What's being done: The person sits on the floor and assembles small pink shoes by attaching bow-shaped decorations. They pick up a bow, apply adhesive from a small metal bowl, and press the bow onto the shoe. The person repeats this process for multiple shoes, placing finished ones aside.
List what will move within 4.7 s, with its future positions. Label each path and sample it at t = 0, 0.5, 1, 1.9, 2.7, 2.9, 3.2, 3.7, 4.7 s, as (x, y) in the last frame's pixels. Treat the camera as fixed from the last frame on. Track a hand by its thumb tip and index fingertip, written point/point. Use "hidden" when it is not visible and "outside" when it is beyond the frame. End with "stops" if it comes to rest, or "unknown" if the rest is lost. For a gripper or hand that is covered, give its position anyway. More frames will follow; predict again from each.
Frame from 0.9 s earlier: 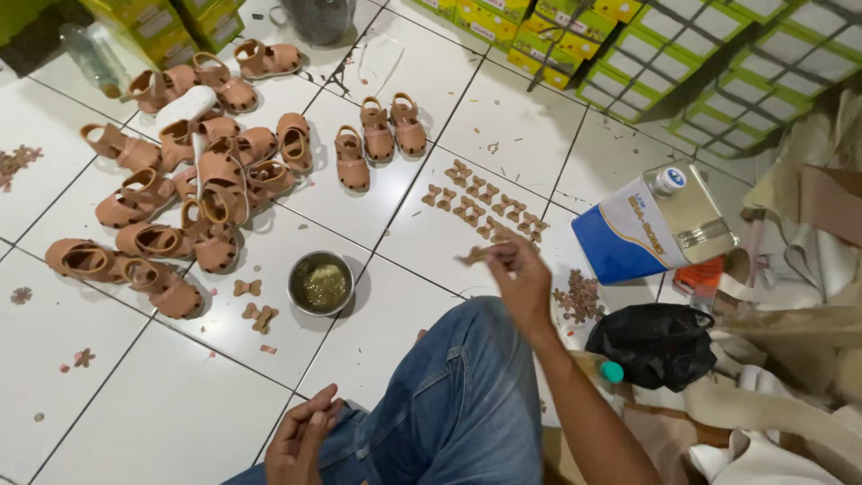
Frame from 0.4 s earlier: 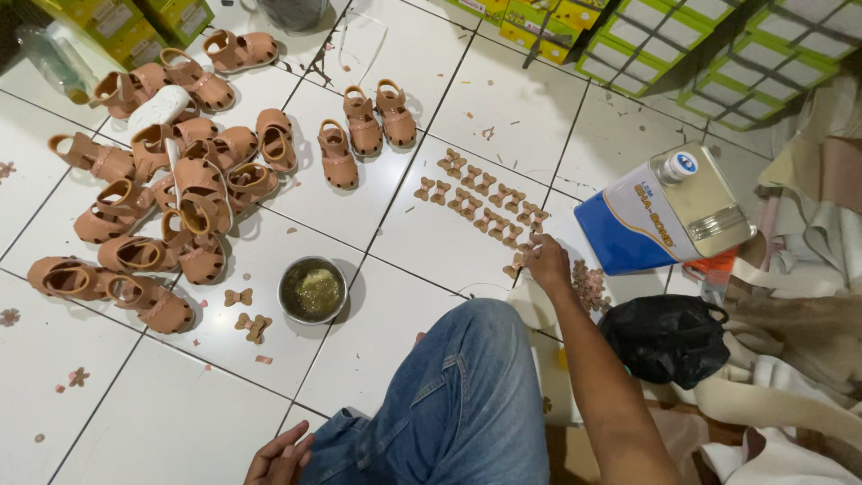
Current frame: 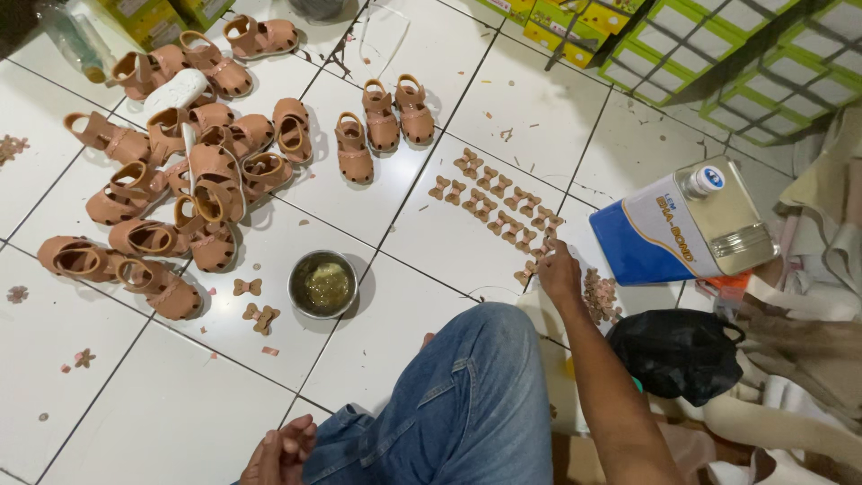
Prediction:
tan bow decoration: (246, 286) (246, 286) (246, 286) (248, 289) (301, 436) (279, 460) (278, 456) (276, 425) (279, 434)
left hand: (273, 426)/(289, 433) (283, 439)/(303, 450) (282, 436)/(300, 445) (241, 442)/(271, 430) (274, 436)/(284, 432) (248, 464)/(268, 454) (247, 469)/(267, 456) (252, 443)/(267, 430) (251, 464)/(274, 435)
right hand: (540, 256)/(547, 233) (560, 248)/(571, 228) (485, 228)/(492, 204) (251, 293)/(224, 262) (322, 321)/(323, 288) (320, 326)/(321, 287) (310, 326)/(314, 288) (314, 372)/(314, 353) (313, 452)/(256, 472)

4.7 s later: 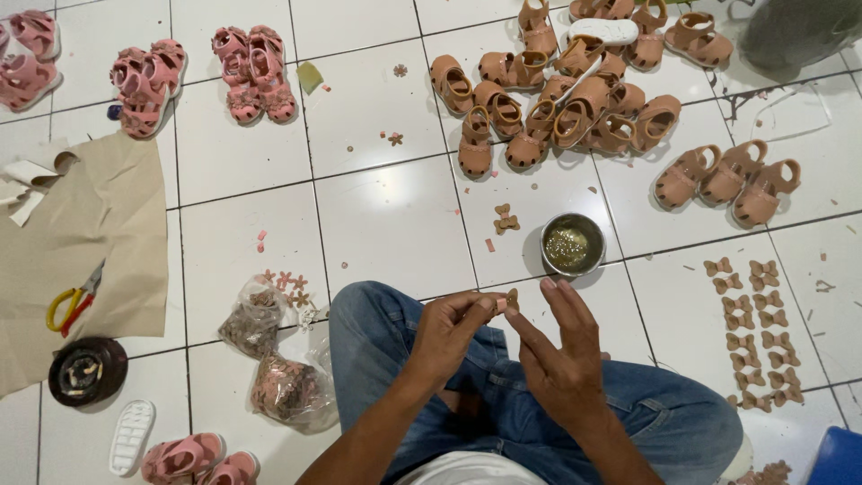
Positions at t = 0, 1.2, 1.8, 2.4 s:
left hand: (489, 300)/(504, 299) (493, 310)/(515, 314) (488, 302)/(511, 307) (484, 301)/(507, 303)
right hand: (527, 335)/(508, 310) (532, 340)/(526, 311) (534, 338)/(518, 312) (533, 329)/(511, 304)

